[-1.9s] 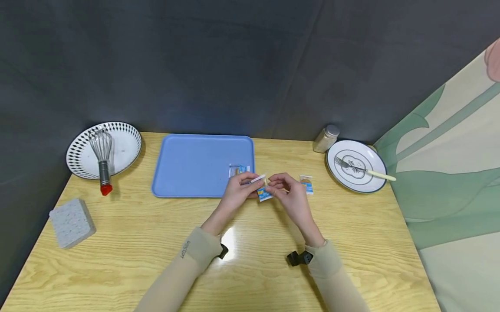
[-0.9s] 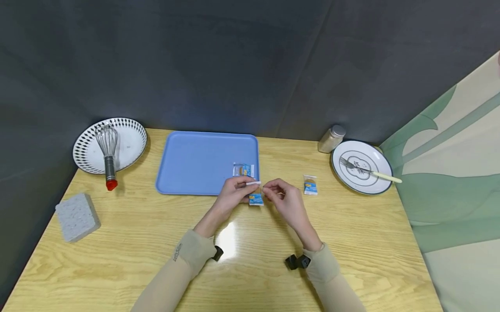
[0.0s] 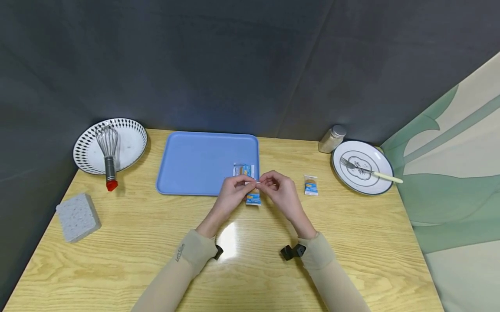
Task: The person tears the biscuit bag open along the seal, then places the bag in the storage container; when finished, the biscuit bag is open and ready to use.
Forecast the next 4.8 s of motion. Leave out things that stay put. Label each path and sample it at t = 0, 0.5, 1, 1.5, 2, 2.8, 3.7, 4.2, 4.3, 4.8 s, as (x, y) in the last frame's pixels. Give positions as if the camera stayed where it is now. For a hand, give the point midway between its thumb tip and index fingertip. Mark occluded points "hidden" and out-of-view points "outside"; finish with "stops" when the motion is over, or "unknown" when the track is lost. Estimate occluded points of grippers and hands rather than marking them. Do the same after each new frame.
small blue biscuit packet: (252, 194) (251, 193) (251, 192) (252, 188) (252, 188) (243, 180) (243, 173) (247, 175) (247, 175) (245, 165)
left hand: (262, 183) (261, 183) (260, 182) (260, 178) (260, 178) (248, 170) (240, 167) (246, 169) (246, 168) (245, 159)
right hand: (263, 183) (262, 185) (261, 182) (262, 181) (261, 184) (261, 177) (266, 175) (258, 169) (257, 170) (258, 159)

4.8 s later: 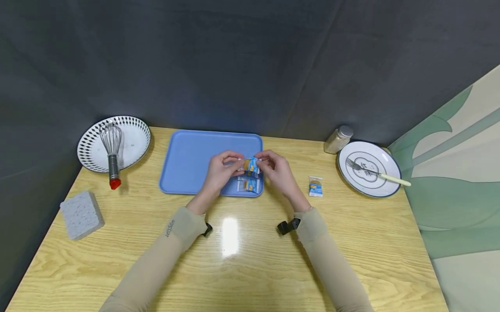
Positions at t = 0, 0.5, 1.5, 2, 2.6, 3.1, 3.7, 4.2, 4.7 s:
small blue biscuit packet: (316, 186) (316, 186) (316, 186) (316, 186) (316, 186) (316, 186) (309, 188) (299, 190) (279, 194)
left hand: (249, 159) (247, 150) (245, 150) (244, 151) (240, 150) (244, 160) (273, 185) (278, 189) (282, 186)
right hand: (262, 159) (259, 151) (259, 152) (259, 153) (271, 148) (327, 170) (317, 182) (308, 185) (286, 190)

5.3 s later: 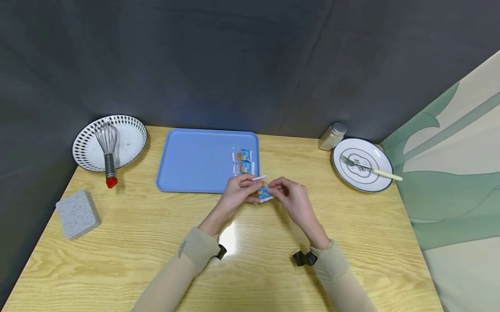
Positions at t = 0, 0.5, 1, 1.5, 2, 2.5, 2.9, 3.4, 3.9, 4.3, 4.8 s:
small blue biscuit packet: (263, 190) (260, 191) (256, 190) (256, 192) (254, 191) (252, 189) (251, 186) (252, 183) (253, 183) (251, 182) (248, 182)
left hand: (268, 183) (266, 182) (264, 180) (264, 181) (263, 179) (263, 177) (262, 173) (261, 172) (261, 171) (259, 171) (256, 171)
right hand: (273, 189) (270, 192) (268, 187) (266, 181) (263, 179) (263, 178) (263, 176) (260, 176) (260, 179) (259, 183) (256, 188)

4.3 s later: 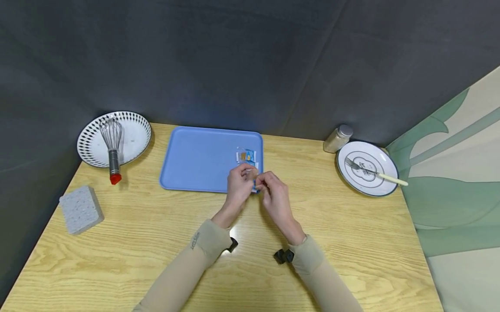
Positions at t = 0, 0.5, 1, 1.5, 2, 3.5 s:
small blue biscuit packet: (255, 183) (252, 182) (252, 181) (253, 181) (248, 176) (247, 142)
left hand: (263, 172) (260, 171) (260, 172) (261, 173) (257, 167) (246, 136)
right hand: (263, 183) (260, 188) (260, 193) (261, 197) (258, 193) (262, 139)

